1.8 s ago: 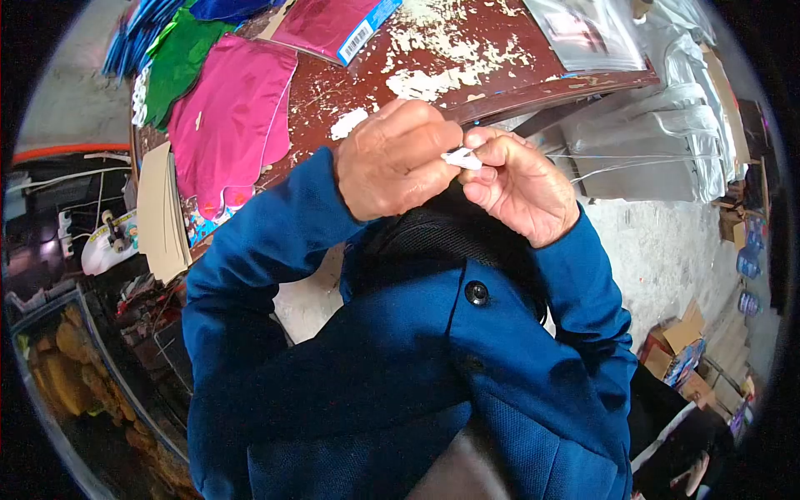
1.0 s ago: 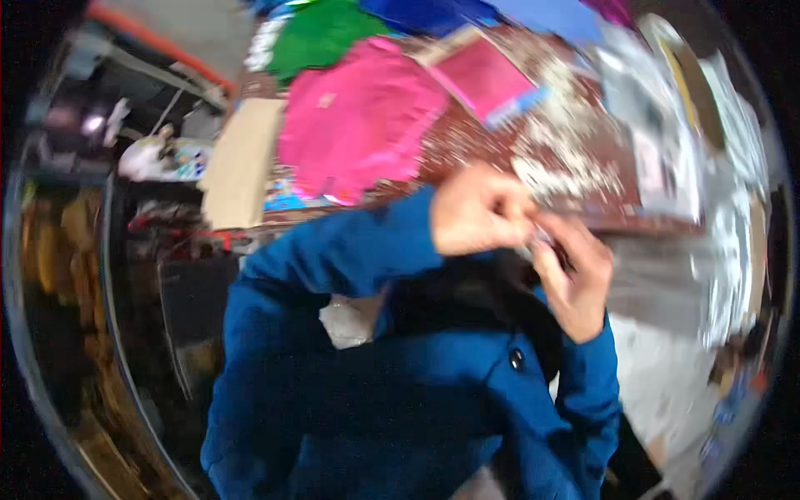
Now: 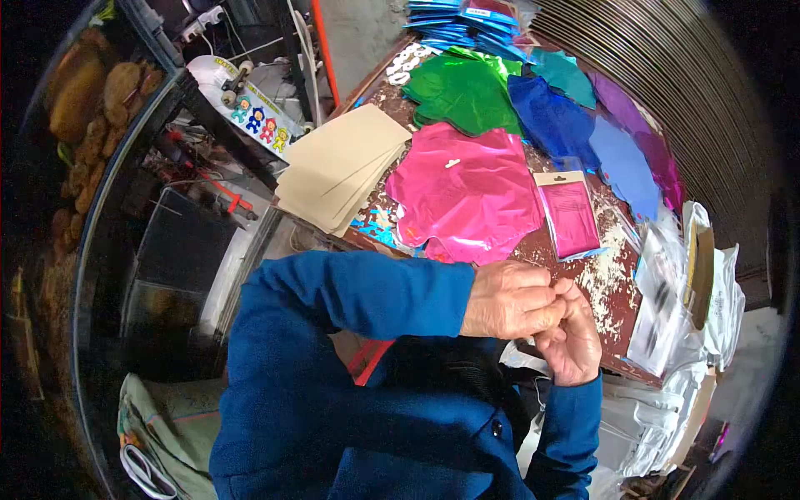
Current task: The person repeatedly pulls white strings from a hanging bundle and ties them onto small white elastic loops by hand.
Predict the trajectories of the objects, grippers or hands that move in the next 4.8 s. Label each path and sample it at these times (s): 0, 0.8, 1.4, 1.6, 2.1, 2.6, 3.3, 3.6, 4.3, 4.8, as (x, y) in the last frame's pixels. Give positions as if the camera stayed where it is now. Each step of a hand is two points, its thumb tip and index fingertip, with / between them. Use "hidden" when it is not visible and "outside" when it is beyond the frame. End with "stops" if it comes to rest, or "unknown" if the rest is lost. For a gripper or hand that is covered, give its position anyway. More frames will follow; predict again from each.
small white ribbon coil: hidden hidden hidden (377, 86) (420, 82) hidden hidden hidden hidden hidden
white ribbon string: (597, 420) (597, 420) (597, 420) (597, 420) (597, 420) (597, 420) (597, 420) (583, 416) (599, 397) (622, 411)
left hand: (549, 314)/(557, 311) (371, 77)/(372, 77) (375, 87)/(377, 80) (372, 92)/(373, 80) (405, 76)/(404, 54) (561, 417)/(578, 413) (556, 421)/(565, 421) (564, 402)/(570, 400) (562, 391)/(566, 389) (587, 409)/(591, 406)
right hand: (558, 303)/(559, 286) (563, 299)/(556, 294) (569, 314)/(560, 308) (575, 322)/(568, 317) (594, 348)/(589, 342) (613, 398)/(611, 387) (569, 430)/(567, 428) (569, 415)/(567, 415) (575, 401)/(573, 400) (594, 413)/(594, 411)

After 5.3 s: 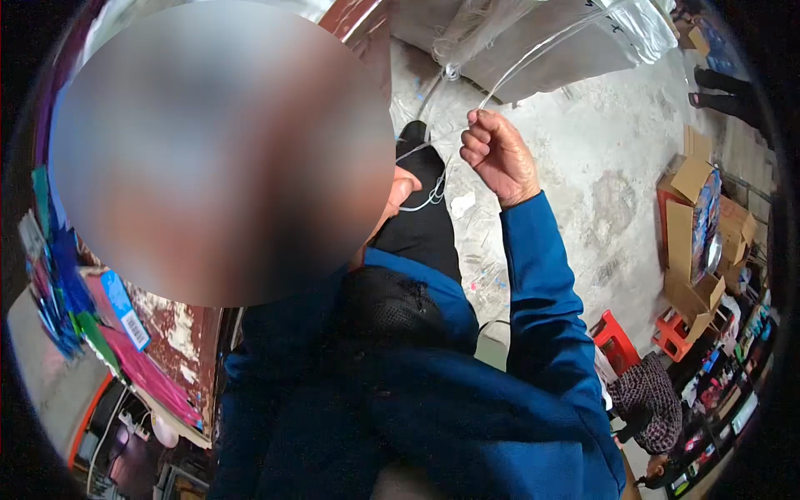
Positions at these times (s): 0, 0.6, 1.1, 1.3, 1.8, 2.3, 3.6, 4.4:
white ribbon string: (452, 137) (437, 164) (393, 204) (372, 219) (356, 246) (316, 257) (215, 376) (187, 441)
left hand: (404, 193)/(413, 192) (398, 208)/(407, 204) (304, 314)/(314, 309) (298, 316)/(308, 311) (268, 319)/(273, 313) (276, 353)/(270, 357) (269, 385)/(267, 373) (225, 459)/(224, 446)
right hand: (482, 115)/(473, 115) (462, 155)/(452, 155) (442, 152)/(434, 155) (410, 173)/(405, 180) (272, 343)/(283, 339) (254, 393)/(256, 388) (211, 468)/(217, 473) (214, 475)/(218, 472)

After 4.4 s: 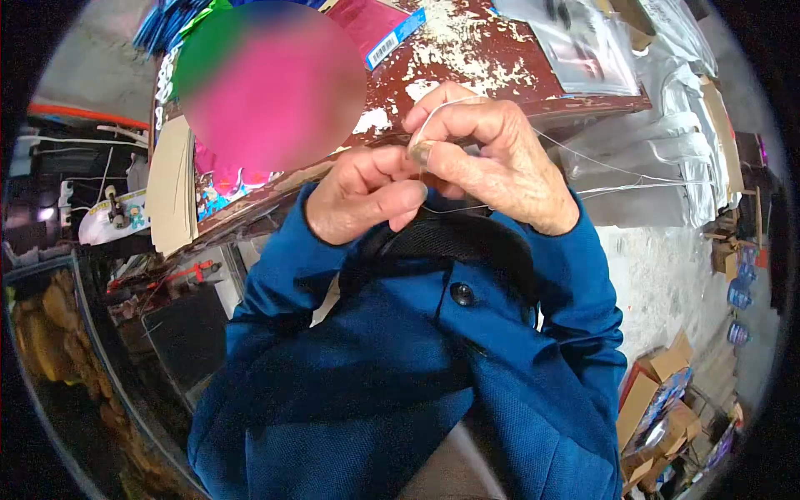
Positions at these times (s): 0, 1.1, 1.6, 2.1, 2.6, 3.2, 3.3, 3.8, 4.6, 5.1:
white ribbon string: (438, 110) (478, 129) (483, 128) (483, 124) (482, 132) (496, 185) (496, 186) (490, 121) (437, 127) (373, 122)
left hand: (408, 181)/(435, 168) (445, 121)/(473, 111) (468, 153)/(500, 131) (481, 159)/(518, 137) (486, 171)/(523, 153) (463, 206)/(493, 189) (463, 217)/(493, 198) (450, 167)/(511, 118) (411, 167)/(453, 122) (353, 166)/(381, 115)
right hand: (426, 158)/(421, 168) (494, 158)/(470, 132) (493, 159)/(491, 162) (492, 181)/(490, 176) (504, 171)/(507, 168) (521, 182)/(525, 179) (517, 188)/(522, 187) (528, 167)/(532, 164) (463, 160)/(465, 141) (441, 168)/(441, 139)

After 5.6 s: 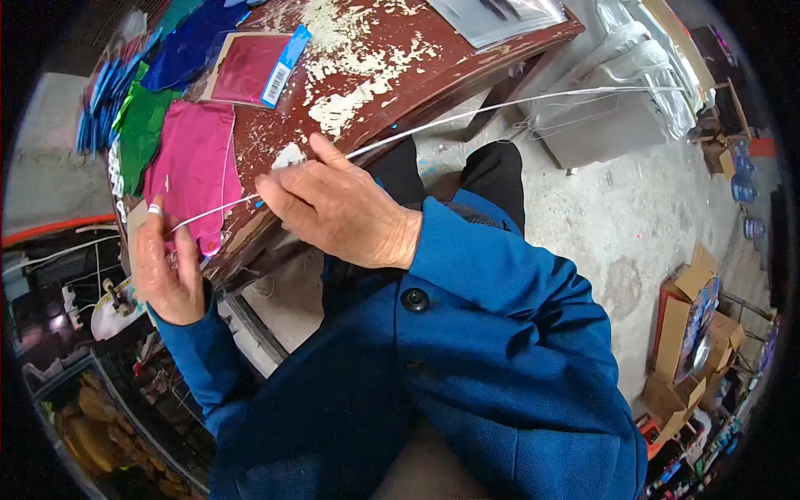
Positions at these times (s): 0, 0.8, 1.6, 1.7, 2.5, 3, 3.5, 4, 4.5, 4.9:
white ribbon string: (158, 210) (254, 199) (352, 140) (341, 137) (337, 188) (322, 206) (304, 223) (326, 214) (353, 186) (354, 191)
left hand: (181, 233)/(163, 200) (248, 280)/(262, 202) (377, 255)/(373, 121) (362, 218)/(359, 117) (350, 265)/(356, 188) (319, 264)/(345, 193) (296, 277)/(327, 224) (320, 249)/(342, 214) (356, 247)/(365, 178) (335, 251)/(368, 186)
right hand: (293, 203)/(270, 190) (340, 179)/(330, 174) (384, 199)/(386, 189) (379, 203)/(373, 193) (356, 221)/(347, 217) (370, 201)/(367, 200) (376, 196)/(367, 196) (393, 180)/(390, 181) (381, 232)/(382, 230) (391, 190)/(387, 186)

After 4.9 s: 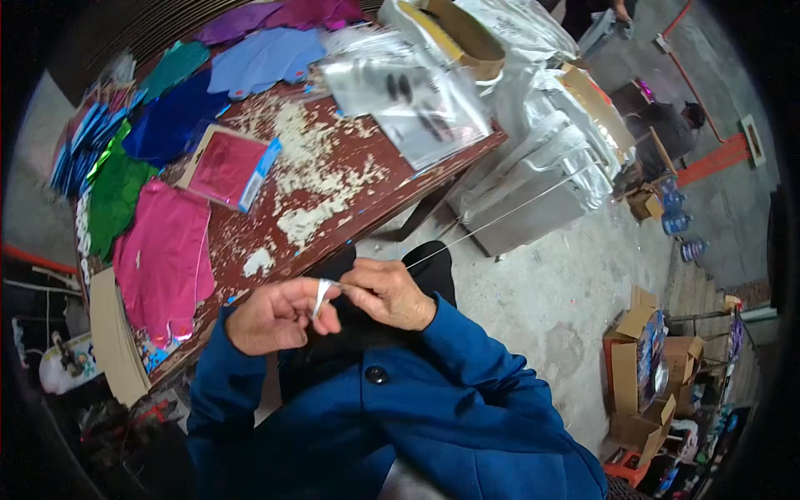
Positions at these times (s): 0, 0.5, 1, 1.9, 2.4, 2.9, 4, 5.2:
white ribbon string: (321, 295) (337, 265) (337, 266) (336, 277) (335, 264) (333, 258) (330, 276) (329, 255)
left hand: (309, 343)/(333, 292) (343, 336)/(338, 253) (328, 344)/(357, 272) (344, 352)/(350, 272) (344, 348)/(345, 266) (334, 326)/(346, 256) (323, 307)/(346, 267) (324, 274)/(336, 267)
right hand: (349, 294)/(346, 291) (356, 292)/(354, 294) (360, 286)/(356, 283) (360, 306)/(357, 303) (355, 312)/(352, 309) (354, 303)/(351, 302) (358, 266)/(343, 254) (338, 266)/(340, 260)

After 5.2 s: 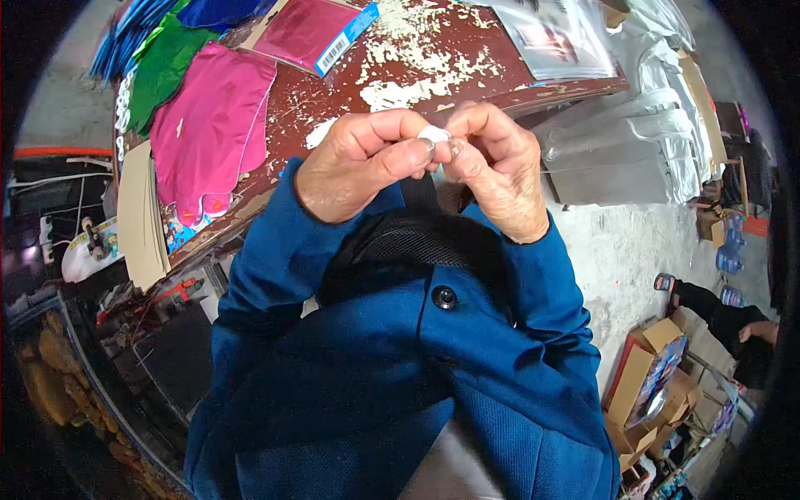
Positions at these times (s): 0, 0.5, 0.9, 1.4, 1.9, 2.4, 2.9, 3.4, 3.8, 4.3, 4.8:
white ribbon string: (434, 135) (437, 123) (436, 132) (445, 122) (444, 122) (446, 127) (444, 126) (448, 129) (442, 138) hidden hidden
left hand: (422, 158)/(438, 153) (432, 142)/(449, 142) (432, 129)/(453, 123) (433, 142)/(442, 131) (430, 139)/(433, 128) (429, 141)/(433, 130) (442, 143)/(448, 111) (438, 122)/(448, 116) (425, 150)/(436, 147) (333, 165)/(330, 161) (115, 147)/(119, 150)
right hand: (444, 151)/(446, 146) (442, 152)/(437, 143) (450, 139)/(444, 133) (467, 126)/(456, 127) (464, 131)/(463, 127) (474, 130)/(471, 121) (471, 133)/(469, 122) (463, 140)/(463, 130) (455, 144)/(450, 134) (370, 134)/(361, 122) (345, 129)/(338, 133)

